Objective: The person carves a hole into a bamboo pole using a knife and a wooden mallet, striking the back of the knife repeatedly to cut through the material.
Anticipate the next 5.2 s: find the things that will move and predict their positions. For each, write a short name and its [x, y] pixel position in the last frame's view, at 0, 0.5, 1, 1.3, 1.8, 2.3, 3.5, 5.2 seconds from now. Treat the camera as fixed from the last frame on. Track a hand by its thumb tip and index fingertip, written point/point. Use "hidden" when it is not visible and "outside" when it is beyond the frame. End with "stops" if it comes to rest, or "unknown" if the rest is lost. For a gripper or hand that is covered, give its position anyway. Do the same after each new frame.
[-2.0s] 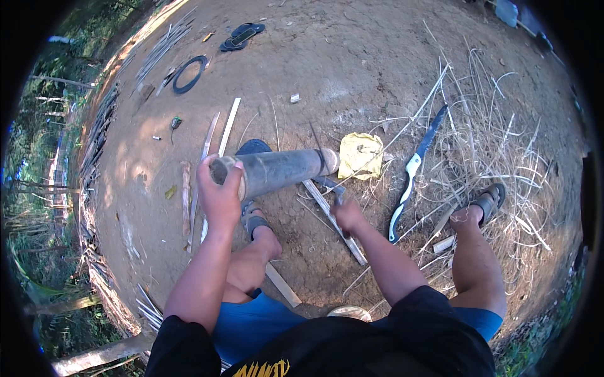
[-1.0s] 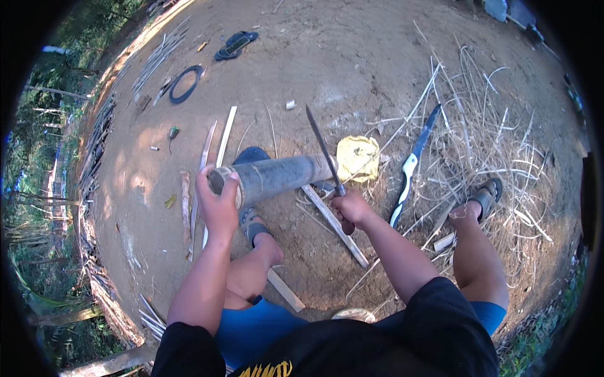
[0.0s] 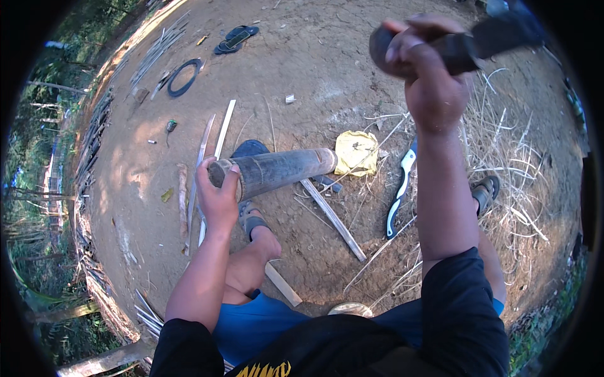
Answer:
thick dark bamboo tube: [274, 169] [276, 169] [278, 167] [275, 169] [268, 184] [271, 186] [275, 174] [274, 172]
machete with dark wooden handle: [491, 38] [338, 123] [328, 173] [343, 145] [361, 187] [353, 171] [323, 172] [376, 63]
left hand: [234, 170]/[215, 161] [235, 162]/[218, 153] [241, 160]/[222, 150] [234, 166]/[216, 156] [204, 205]/[199, 195] [213, 210]/[203, 194] [224, 176]/[211, 164] [224, 179]/[211, 169]
right hand: [412, 49]/[410, 28] [339, 174]/[340, 174] [332, 214]/[337, 213] [341, 192]/[335, 186] [356, 221]/[358, 214] [343, 207]/[352, 203] [328, 212]/[330, 211] [353, 128]/[354, 123]

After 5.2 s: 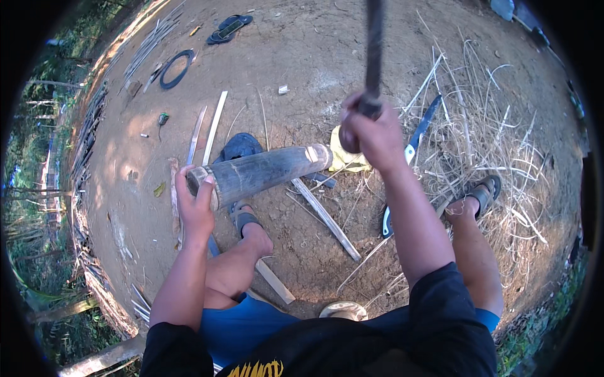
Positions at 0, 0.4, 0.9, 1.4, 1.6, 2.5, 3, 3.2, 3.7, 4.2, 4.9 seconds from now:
thick dark bamboo tube: [261, 171] [260, 170] [261, 172] [262, 175] [264, 188] [278, 215] [278, 209] stops
machete with dark wooden handle: [374, 52] [316, 167] [316, 170] [342, 161] [356, 188] [321, 193] [319, 183] [297, 168] [318, 182] [322, 186] [311, 183]
left hand: [208, 179]/[195, 168] [208, 182]/[199, 168] [207, 180]/[197, 168] [208, 190]/[192, 176] [221, 217]/[194, 199] [250, 251]/[213, 232] [247, 253]/[211, 234] stops
right hand: [346, 124]/[347, 118] [322, 209]/[327, 208] [321, 207]/[325, 204] [332, 206]/[337, 204] [343, 223]/[348, 219] [334, 233]/[339, 226] [336, 219]/[338, 211] [329, 218]/[330, 208] [334, 216]/[336, 208] stops

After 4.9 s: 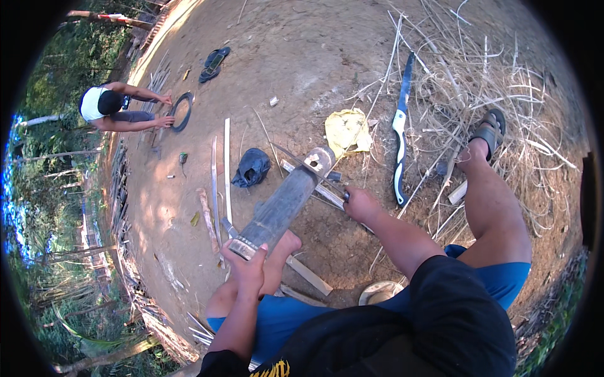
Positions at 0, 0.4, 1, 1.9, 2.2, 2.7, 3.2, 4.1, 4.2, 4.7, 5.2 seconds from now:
thick dark bamboo tube: [283, 202] [279, 200] [277, 194] [276, 198] [277, 198] [279, 228] [278, 231] [277, 232] [275, 232] [276, 222] [274, 220]
machete with dark wooden handle: [316, 174] [298, 171] [316, 163] [349, 159] [358, 178] [351, 178] [349, 171] [349, 171] [349, 171] [354, 176] [356, 175]
left hand: [263, 247]/[234, 240] [256, 238]/[228, 230] [247, 232]/[223, 223] [254, 236]/[225, 226] [252, 232]/[224, 221] [252, 254]/[221, 237] [255, 262]/[223, 243] [251, 265]/[223, 248] [250, 265]/[223, 248] [243, 252]/[215, 231] [232, 256]/[198, 222]
right hand: [349, 202]/[348, 195] [335, 199]/[333, 190] [343, 193]/[342, 186] [364, 180]/[366, 172] [367, 206]/[374, 200] [343, 202]/[353, 193] [337, 193]/[343, 194] [343, 186]/[343, 180] [338, 185]/[336, 177] [369, 200]/[371, 193] [374, 207]/[376, 200]

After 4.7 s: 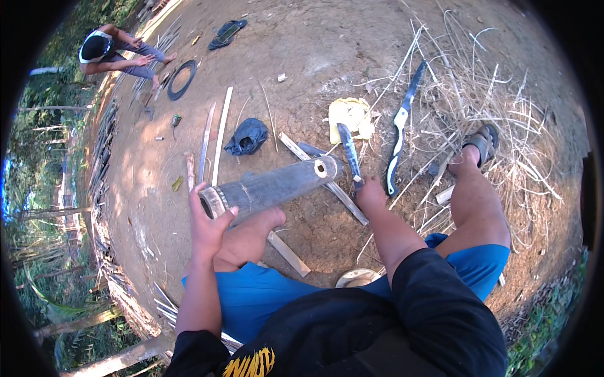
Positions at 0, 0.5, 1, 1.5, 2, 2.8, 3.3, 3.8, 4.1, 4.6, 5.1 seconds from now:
thick dark bamboo tube: [272, 186] [268, 185] [269, 189] [270, 187] [279, 177] [312, 215] [335, 175] [329, 127] [323, 156] [329, 157] [334, 158]
machete with dark wooden handle: [352, 158] [352, 159] [353, 158] [357, 162] [375, 169] [321, 196] [349, 146] [355, 109] [358, 147] [332, 171] [329, 89]
left hand: [234, 211]/[207, 186] [219, 215]/[190, 175] [216, 219]/[187, 181] [219, 211]/[191, 168] [262, 164]/[237, 116] [289, 168]/[279, 111] [297, 151]/[264, 110] [362, 220]/[328, 191] [354, 203]/[337, 195] [354, 202]/[346, 198] [365, 206]/[349, 194]
right hand: [360, 185]/[363, 180] [363, 195]/[365, 189] [361, 196]/[366, 188] [360, 193]/[370, 193] [365, 185]/[373, 187] [328, 240]/[342, 217] [342, 192]/[351, 175] [342, 134]/[348, 134] [359, 171]/[363, 165] [347, 209]/[351, 197] [351, 168]/[359, 146]

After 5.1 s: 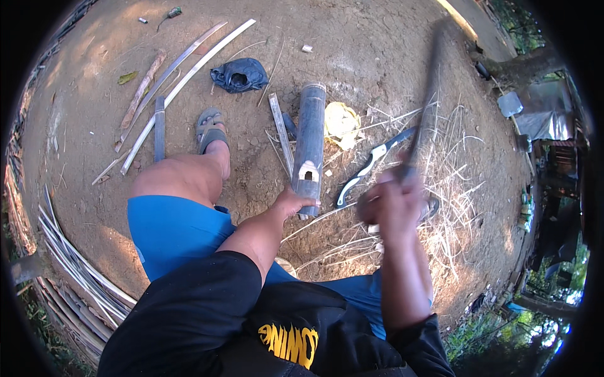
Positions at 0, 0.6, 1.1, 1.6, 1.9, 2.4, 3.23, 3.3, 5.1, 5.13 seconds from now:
thick dark bamboo tube: [310, 147] [308, 149] [306, 143] [312, 122] [313, 121] [314, 121] [315, 123] stops
machete with dark wooden handle: [422, 123] [362, 162] [327, 170] [335, 136] [329, 132] [330, 136] [463, 107] [381, 131] [357, 117] [360, 115]
left hand: [316, 204]/[299, 185] [313, 206]/[304, 190] [308, 206]/[304, 195] [313, 178]/[304, 169] [314, 179]/[301, 165] [318, 183]/[289, 155] [319, 187]/[294, 161] [319, 186]/[294, 160] [321, 188]/[295, 165] [321, 189]/[295, 166]
right hand: [386, 181]/[396, 169] [340, 211]/[345, 204] [313, 203]/[319, 202] [322, 172]/[328, 171] [320, 162]/[326, 160] [319, 164]/[324, 160] [406, 111]/[413, 103] [353, 135]/[359, 130] [343, 154]/[347, 150] [345, 152]/[349, 149]

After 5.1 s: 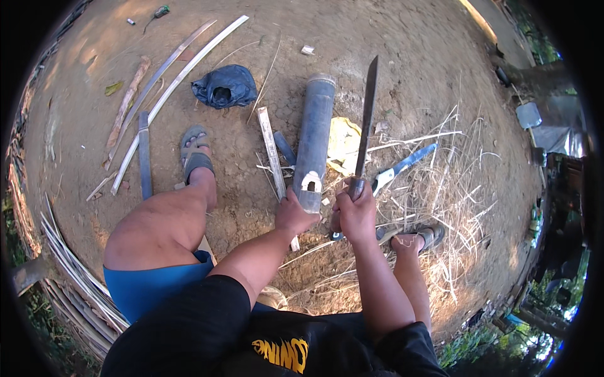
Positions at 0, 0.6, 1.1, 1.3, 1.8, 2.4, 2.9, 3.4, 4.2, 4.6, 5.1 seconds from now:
thick dark bamboo tube: [314, 143] [311, 135] [310, 111] [322, 104] [272, 153] [281, 116] [276, 114] [280, 113] [279, 112] [262, 114] [241, 118]
machete with dark wooden handle: [363, 143] [344, 188] [385, 194] [401, 222] [345, 235] [394, 187] [301, 199] [333, 240] [294, 213] [345, 217] [306, 211]
left hand: [316, 217]/[289, 189] [310, 205]/[284, 181] [287, 153]/[258, 102] [314, 83]/[322, 16] [301, 63]/[311, 30] outside/[326, 14] outside/[315, 23] outside/[325, 14] outside/[321, 19] outside/[275, 10] [216, 12]/[217, 26]
right hand: [341, 191]/[347, 184] [334, 234]/[340, 229] [359, 229]/[364, 225] [369, 272]/[374, 261] [322, 300]/[330, 296] [325, 265]/[332, 263] [302, 262]/[308, 259] [314, 246]/[318, 241] [297, 268]/[302, 262] [322, 271]/[324, 269] [305, 270]/[308, 264]

